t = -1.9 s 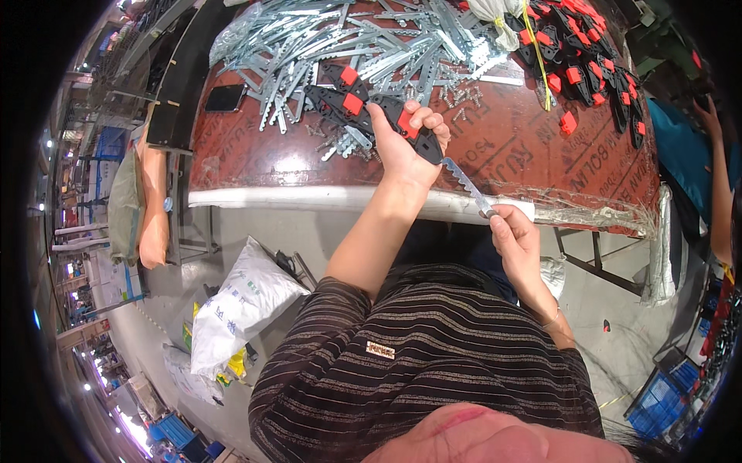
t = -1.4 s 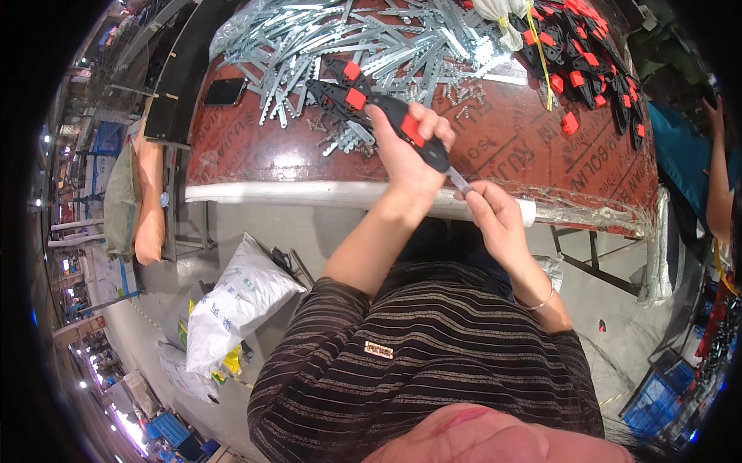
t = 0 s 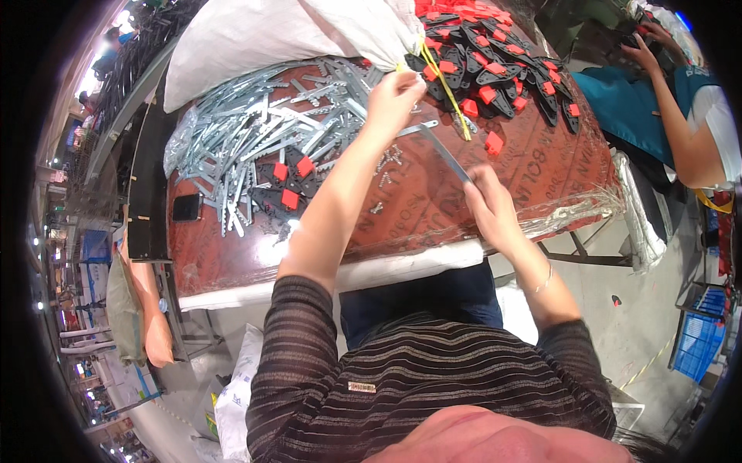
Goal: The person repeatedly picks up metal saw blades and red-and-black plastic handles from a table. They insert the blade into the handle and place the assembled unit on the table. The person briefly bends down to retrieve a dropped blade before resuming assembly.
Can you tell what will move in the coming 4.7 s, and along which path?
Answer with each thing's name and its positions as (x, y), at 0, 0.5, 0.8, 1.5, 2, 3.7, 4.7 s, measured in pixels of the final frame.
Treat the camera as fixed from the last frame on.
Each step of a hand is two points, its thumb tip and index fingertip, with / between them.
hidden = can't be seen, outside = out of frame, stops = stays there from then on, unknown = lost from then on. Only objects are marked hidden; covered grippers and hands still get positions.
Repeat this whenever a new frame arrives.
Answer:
black handle with red button: hidden (445, 80) (399, 136) (381, 175) (380, 189) (314, 147) (314, 147)
black handle with red button: hidden hidden (537, 178) (537, 178) (537, 178) (350, 182) (337, 196)
serrated metal blade: (445, 154) (468, 175) (456, 194) (433, 219) (414, 217) hidden hidden
serrated metal blade: hidden hidden hidden hidden hidden (366, 101) (414, 222)
left hand: (421, 85)/(412, 75) (437, 80)/(449, 74) (370, 108)/(401, 103) (330, 144)/(360, 154) (329, 156)/(356, 165) (310, 171)/(344, 149) (292, 187)/(321, 178)
right hand: (465, 183)/(467, 180) (483, 209)/(477, 202) (475, 228)/(468, 220) (457, 242)/(453, 229) (415, 227)/(416, 216) (379, 114)/(383, 106) (455, 247)/(454, 237)

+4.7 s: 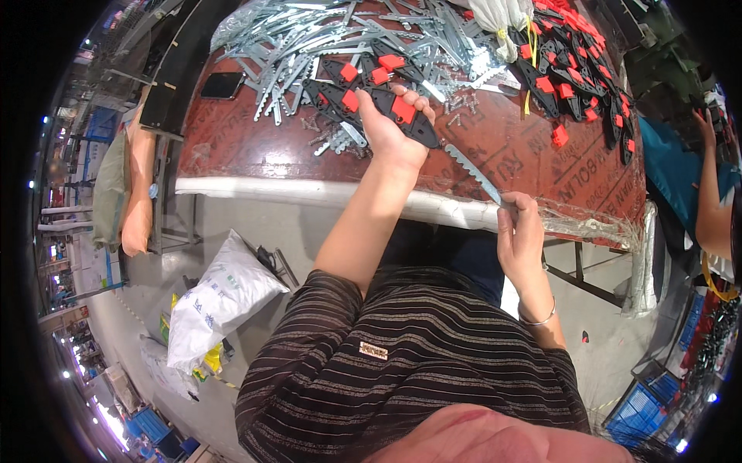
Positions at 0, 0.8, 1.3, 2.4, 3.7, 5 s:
black handle with red button: (405, 117) (391, 117) (410, 125) (360, 78) stops
black handle with red button: hidden hidden hidden (466, 87) (415, 102) (396, 110)
serrated metal blade: (473, 171) (460, 169) (451, 168) hidden hidden hidden
serrated metal blade: hidden hidden hidden hidden (478, 157) (435, 145)
left hand: (358, 91)/(398, 92) (341, 96)/(384, 97) (358, 99)/(408, 104) (440, 82)/(467, 79) (366, 80)/(412, 82) (347, 83)/(394, 94)
right hand: (502, 211)/(506, 200) (490, 207)/(494, 189) (447, 173)/(454, 156) (456, 107)/(481, 77) (513, 182)/(503, 179) (445, 148)/(444, 155)

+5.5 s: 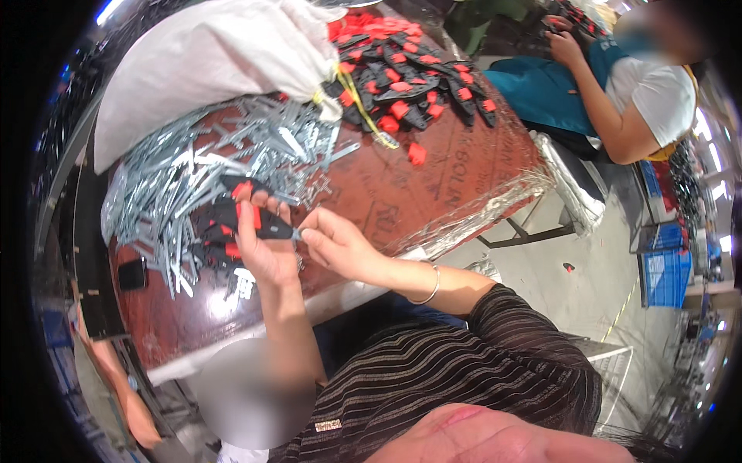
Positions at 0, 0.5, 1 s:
black handle with red button: (260, 221) (268, 217) (281, 217)
serrated metal blade: (297, 235) (310, 238) (327, 241)
left hand: (235, 207)/(245, 189) (266, 201)/(266, 186) (265, 197)/(275, 182)
right hand: (305, 234)/(308, 239) (317, 240)/(322, 243) (334, 245)/(335, 246)

